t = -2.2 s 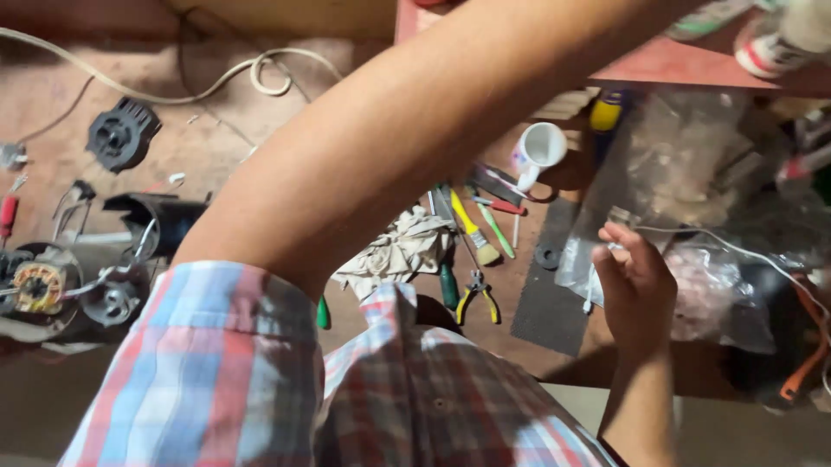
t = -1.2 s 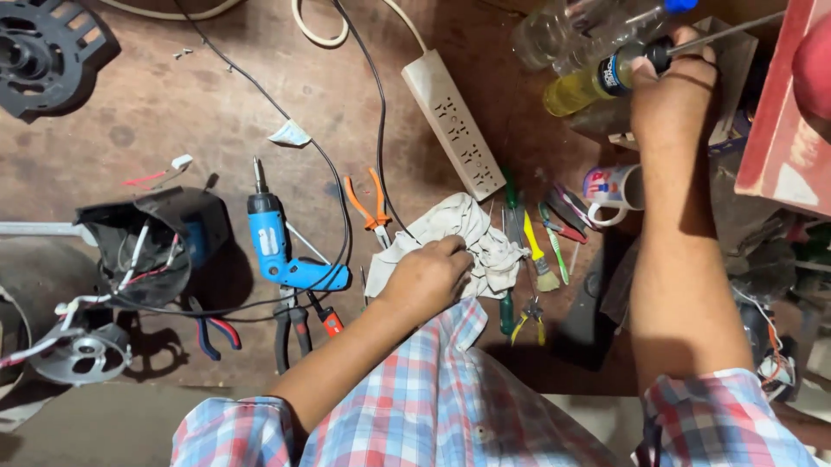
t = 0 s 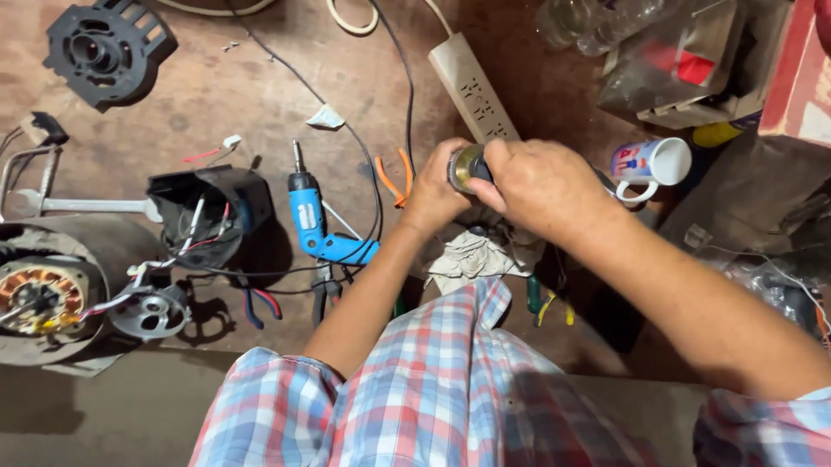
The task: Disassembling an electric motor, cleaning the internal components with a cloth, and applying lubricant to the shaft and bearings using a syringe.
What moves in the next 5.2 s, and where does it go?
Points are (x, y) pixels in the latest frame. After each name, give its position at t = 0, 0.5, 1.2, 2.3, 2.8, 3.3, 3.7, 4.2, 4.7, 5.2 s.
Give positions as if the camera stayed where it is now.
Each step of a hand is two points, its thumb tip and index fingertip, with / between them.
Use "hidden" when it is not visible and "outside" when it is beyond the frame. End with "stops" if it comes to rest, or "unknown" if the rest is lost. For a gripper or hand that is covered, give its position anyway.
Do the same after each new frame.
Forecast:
black bottle cap: (482, 167) (493, 176) (504, 184) (559, 131) (559, 131) (559, 131) (559, 131) (559, 131) (559, 131) (566, 162)
large clear plastic syringe: hidden hidden hidden hidden hidden outside (673, 271) (561, 316) (556, 292) (592, 290)
right hand: (468, 188)/(504, 167) (469, 185)/(499, 165) (494, 195)/(506, 166) unknown

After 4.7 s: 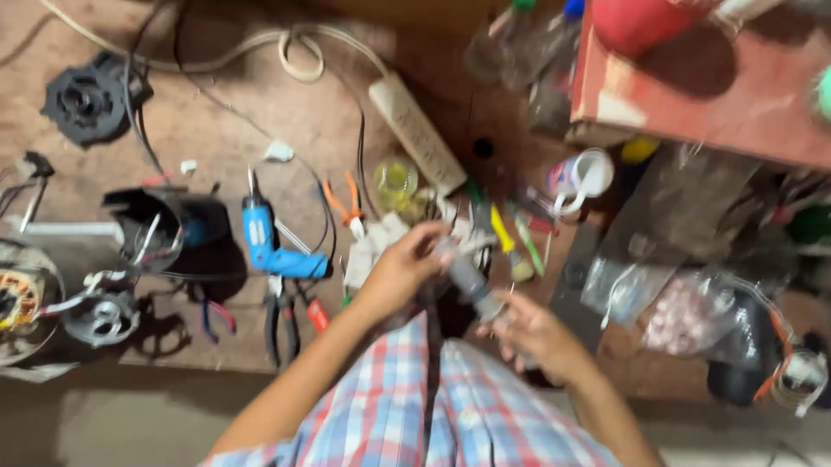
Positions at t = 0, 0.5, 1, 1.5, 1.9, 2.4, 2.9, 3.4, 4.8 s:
plastic bottle of yellow oil: (396, 184) (396, 184) (396, 184) (396, 184) (396, 184) (396, 184) (402, 180) (405, 188) (474, 370)
black bottle cap: (482, 148) (489, 173) (497, 201) (374, 341) (367, 327) (366, 319) (366, 319) hidden (431, 375)
large clear plastic syringe: (473, 283) (533, 294) (556, 304) (560, 305) (551, 305) (555, 309) stops
left hand: (448, 256)/(449, 229) (497, 156)/(492, 139) (490, 195)/(500, 186) (389, 349)/(379, 321) (356, 334)/(360, 308) (372, 382)/(389, 365) (358, 349)/(365, 327) (362, 330)/(362, 311) (442, 383)/(423, 365)
right hand: (496, 326)/(490, 291) (536, 331)/(545, 314) (545, 339)/(570, 312) (547, 325)/(569, 296) (534, 306)/(570, 274) (396, 209)/(411, 170) (393, 223)/(431, 172) (377, 201)/(410, 167) (486, 407)/(466, 356)

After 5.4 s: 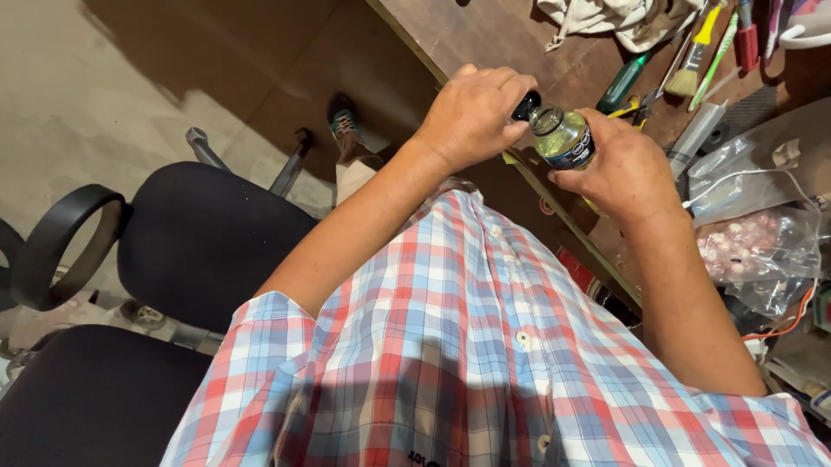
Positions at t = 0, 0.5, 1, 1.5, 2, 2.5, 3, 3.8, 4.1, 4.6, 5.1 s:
plastic bottle of yellow oil: (564, 140) (564, 137) (605, 126) (647, 111) (640, 117) stops
black bottle cap: (526, 105) (526, 100) (518, 94) (498, 84) stops
large clear plastic syringe: (695, 137) (695, 137) (695, 137) (695, 137) (685, 163) (592, 221) (531, 151) (534, 146) (535, 152) (530, 159) (538, 150)
left hand: (523, 124)/(531, 86) (525, 120)/(531, 82) (520, 116)/(525, 73) (498, 109)/(512, 52) outside (541, 185)/(527, 176) (562, 133)/(537, 152) (557, 111)/(535, 143) (564, 113)/(538, 148) (553, 133)/(533, 158) (563, 170)/(552, 198)
right hand: (556, 179)/(572, 121) (555, 176)/(569, 117) (569, 149)/(622, 96) (601, 125)/(698, 78) (649, 194)/(686, 187) (611, 271)/(615, 246) (547, 199)/(554, 176) (552, 192)/(568, 148) (545, 209)/(565, 158) (532, 215)/(552, 162) (574, 167)/(577, 177)

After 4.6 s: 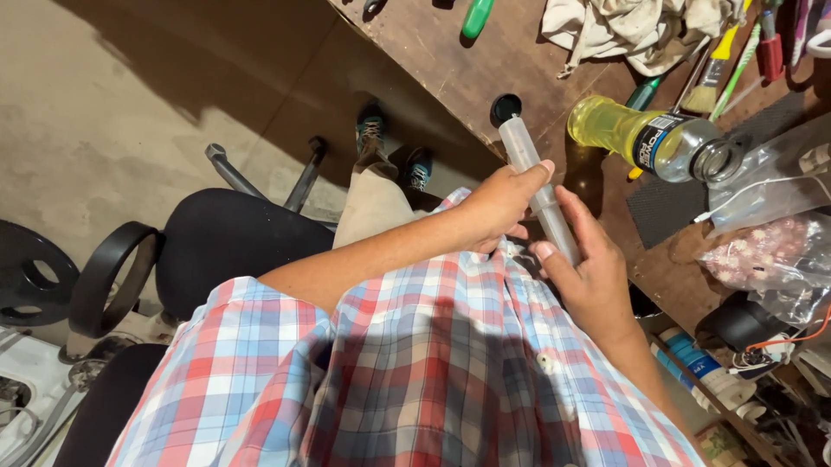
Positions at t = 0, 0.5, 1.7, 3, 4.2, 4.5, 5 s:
large clear plastic syringe: (536, 185) (545, 174) (532, 143) (544, 167) (534, 140) stops
left hand: (558, 164)/(541, 181) (570, 197)/(561, 220) (525, 156)/(501, 167) (524, 133)/(541, 124) (492, 120)/(506, 95) stops
right hand: (539, 247)/(558, 191) (581, 197)/(585, 203) (562, 167)/(560, 155) (556, 194)/(567, 177) (575, 182)/(574, 173) (564, 179)/(582, 169) (564, 183)/(573, 167)

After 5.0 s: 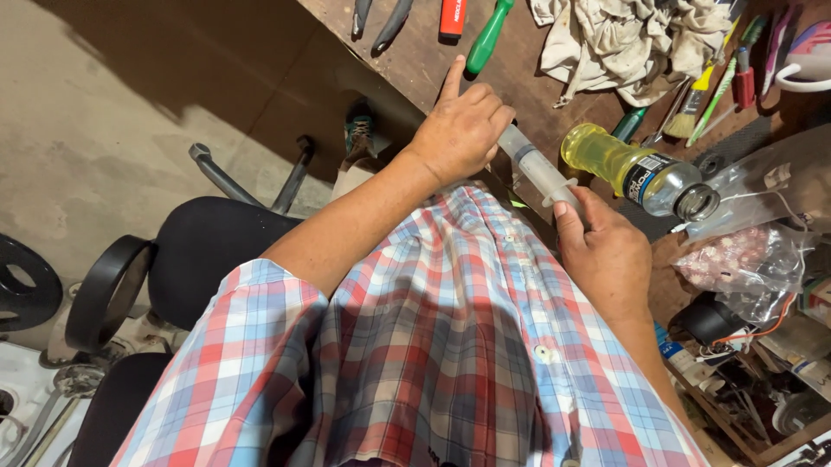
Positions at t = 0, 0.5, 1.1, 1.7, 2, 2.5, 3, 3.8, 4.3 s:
large clear plastic syringe: (539, 169) (540, 167) (543, 170) (542, 162) (553, 158) outside outside outside outside
left hand: (490, 134)/(504, 115) (492, 136)/(508, 111) (494, 144)/(508, 101) (395, 188)/(383, 157) (295, 213)/(280, 189) outside outside outside outside
right hand: (564, 206)/(571, 188) (573, 205)/(574, 187) (586, 208)/(572, 202) (584, 199)/(570, 203) (591, 204)/(563, 191) (496, 89)/(490, 65) outside outside outside

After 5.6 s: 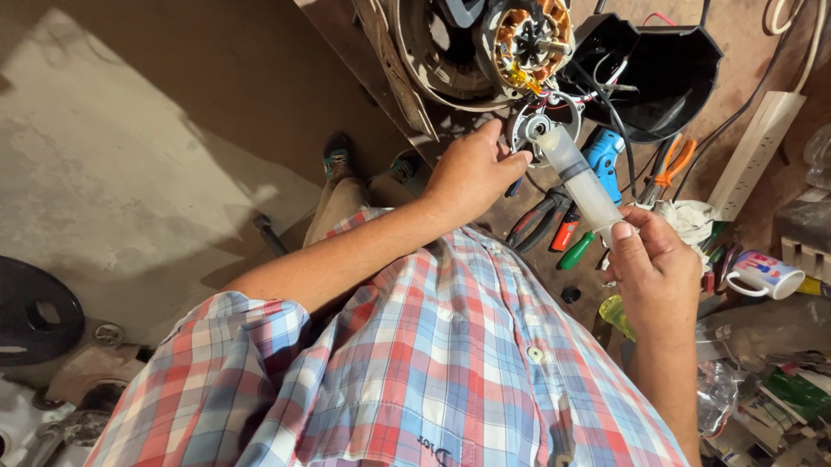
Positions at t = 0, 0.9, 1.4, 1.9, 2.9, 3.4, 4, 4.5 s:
right hand: (623, 228)/(613, 219) (625, 220)/(617, 213) (625, 224)/(620, 222) (633, 215)/(623, 211) stops

